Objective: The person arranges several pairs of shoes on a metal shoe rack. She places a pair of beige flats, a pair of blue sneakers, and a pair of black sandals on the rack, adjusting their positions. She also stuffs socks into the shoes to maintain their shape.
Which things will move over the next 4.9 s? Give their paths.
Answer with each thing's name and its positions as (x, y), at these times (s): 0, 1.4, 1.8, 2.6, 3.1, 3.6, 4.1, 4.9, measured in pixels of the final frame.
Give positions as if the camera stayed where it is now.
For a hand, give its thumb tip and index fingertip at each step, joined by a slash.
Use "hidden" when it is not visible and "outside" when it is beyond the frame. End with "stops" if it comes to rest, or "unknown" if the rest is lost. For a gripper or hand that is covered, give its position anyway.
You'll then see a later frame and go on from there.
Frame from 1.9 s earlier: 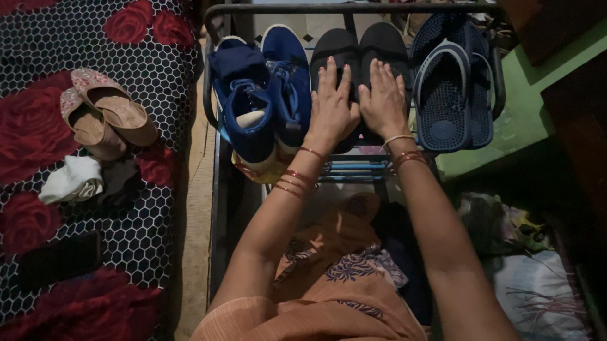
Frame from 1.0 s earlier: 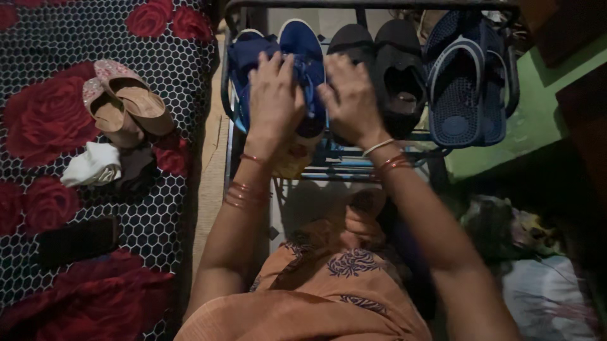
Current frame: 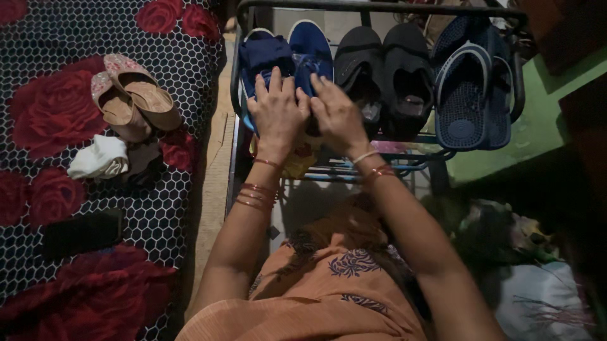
beige embroidered flat: (119, 109) (119, 109) (111, 102) (110, 75) (373, 182) (413, 260) (353, 228) hidden
beige embroidered flat: (143, 91) (143, 91) (139, 90) (150, 61) (438, 202) (455, 261) (394, 229) hidden
left hand: (298, 93)/(287, 79) (241, 81)/(227, 64) (172, 127)/(133, 98) (196, 144)/(169, 139) (375, 284)/(391, 277) (398, 338)/(425, 321) (347, 240)/(337, 203) (338, 144)/(329, 131)
right hand: (319, 98)/(318, 74) (380, 121)/(402, 97) (347, 145)/(353, 127) (318, 172)/(329, 141) (420, 271)/(405, 224) (417, 311)/(405, 277) (395, 245)/(393, 227) (367, 125)/(367, 115)

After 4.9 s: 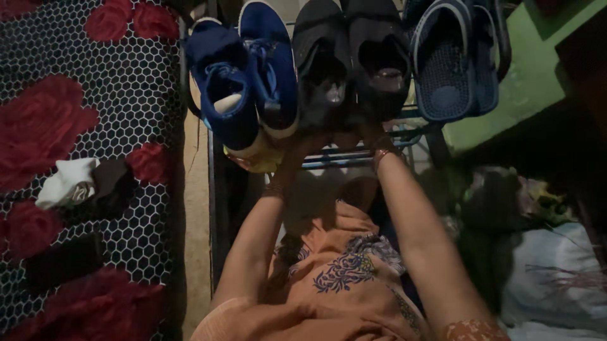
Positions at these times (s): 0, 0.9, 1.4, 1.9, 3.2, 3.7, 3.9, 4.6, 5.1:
dark blue flip-flop: (442, 55) (442, 55) (444, 43) (446, 57) (420, 185) (379, 168) (390, 140) (397, 133) (399, 131)
dark blue flip-flop: (484, 59) (484, 59) (481, 51) (483, 71) (452, 212) (444, 134) (439, 94) (431, 87) (429, 83)
left hand: (321, 135)/(311, 124) (376, 160)/(368, 148) (436, 98)/(434, 100) (432, 106)/(435, 104) (391, 233)/(391, 207) (366, 207)/(359, 185) (382, 170)/(368, 148) (390, 146)/(381, 125) (387, 142)/(377, 132)
right hand: (350, 111)/(349, 101) (503, 118)/(514, 111) (481, 81)/(478, 80) (488, 100)/(485, 94) (472, 235)/(470, 222) (466, 164)/(471, 152) (455, 131)/(466, 122) (445, 118)/(450, 108) (441, 118)/(447, 110)

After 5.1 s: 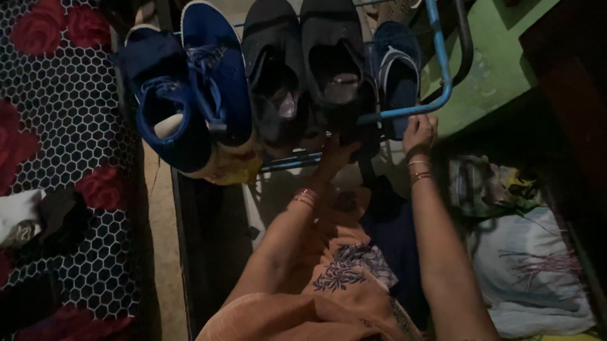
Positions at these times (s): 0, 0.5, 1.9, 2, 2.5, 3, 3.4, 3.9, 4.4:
dark blue flip-flop: (366, 137) (296, 143) stops
dark blue flip-flop: (397, 81) (385, 133) stops
black slip-on shoe: (275, 74) (275, 74) (317, 58) (335, 55) (363, 57) (364, 56) (354, 59) stops
black slip-on shoe: (334, 62) (334, 62) (381, 54) (401, 51) (427, 49) (428, 54) (416, 51) stops
blue sneaker with sock: (162, 99) (162, 99) (162, 99) (162, 99) (162, 99) (162, 99) (162, 99) (159, 100) (199, 90)
blue sneaker: (218, 76) (218, 76) (218, 76) (218, 76) (218, 76) (218, 76) (218, 76) (210, 79) (257, 68)
left hand: (360, 144)/(349, 133) (350, 160)/(347, 154) (345, 124)/(337, 108) (356, 120)/(352, 104) (382, 115)/(384, 95) (385, 112)/(392, 92) (330, 125)/(310, 91) (206, 142)/(156, 121) (236, 132)/(198, 125)
right hand: (412, 116)/(417, 107) (390, 137)/(400, 124) (370, 111)/(405, 88) (385, 105)/(422, 82) (407, 98)/(448, 77) (401, 99)/(449, 75) (367, 109)/(408, 75) (219, 145)/(221, 92) (270, 120)/(285, 90)

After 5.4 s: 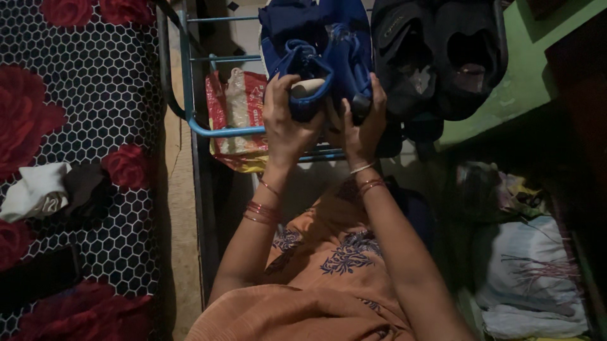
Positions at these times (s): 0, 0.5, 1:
left hand: (323, 105)/(293, 75) (305, 171)/(289, 148) (310, 153)/(305, 143)
right hand: (344, 99)/(374, 74) (333, 148)/(350, 135) (327, 139)/(332, 126)

